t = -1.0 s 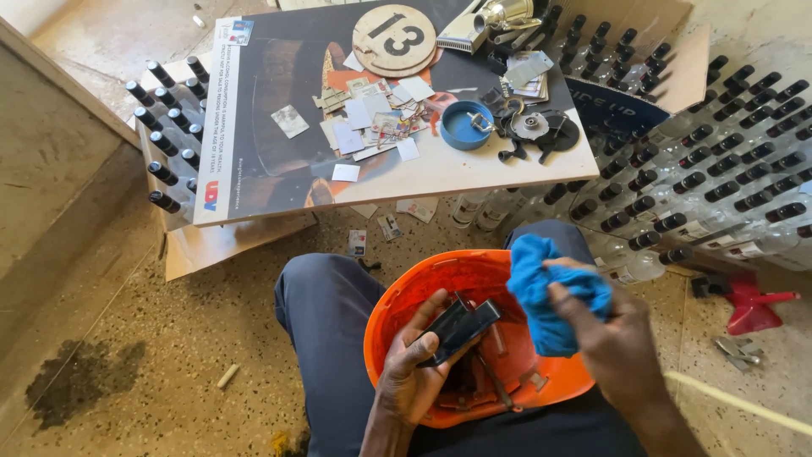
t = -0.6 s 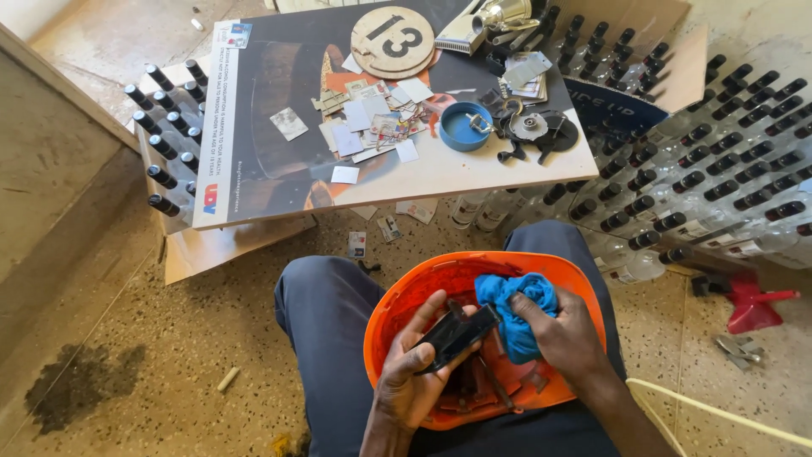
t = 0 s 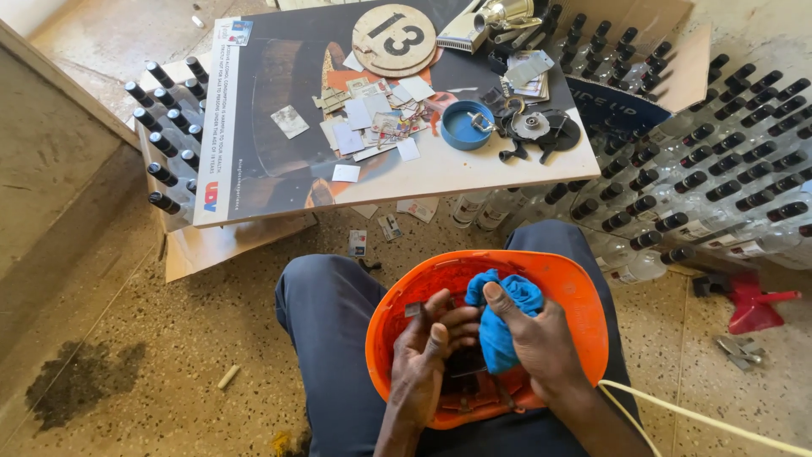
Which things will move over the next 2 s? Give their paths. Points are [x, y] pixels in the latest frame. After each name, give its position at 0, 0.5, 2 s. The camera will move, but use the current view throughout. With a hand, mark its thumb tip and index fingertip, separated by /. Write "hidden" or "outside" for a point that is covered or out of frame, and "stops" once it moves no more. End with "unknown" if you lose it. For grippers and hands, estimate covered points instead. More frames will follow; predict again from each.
blue cloth: [502, 315] [483, 345] [472, 375]
black rectangular plastic part: [454, 358] [442, 356] [439, 334]
left hand: [438, 326]/[449, 292] [409, 312]/[432, 312] [402, 317]/[452, 297]
right hand: [494, 292]/[508, 322] [473, 370]/[472, 347] [462, 402]/[456, 376]

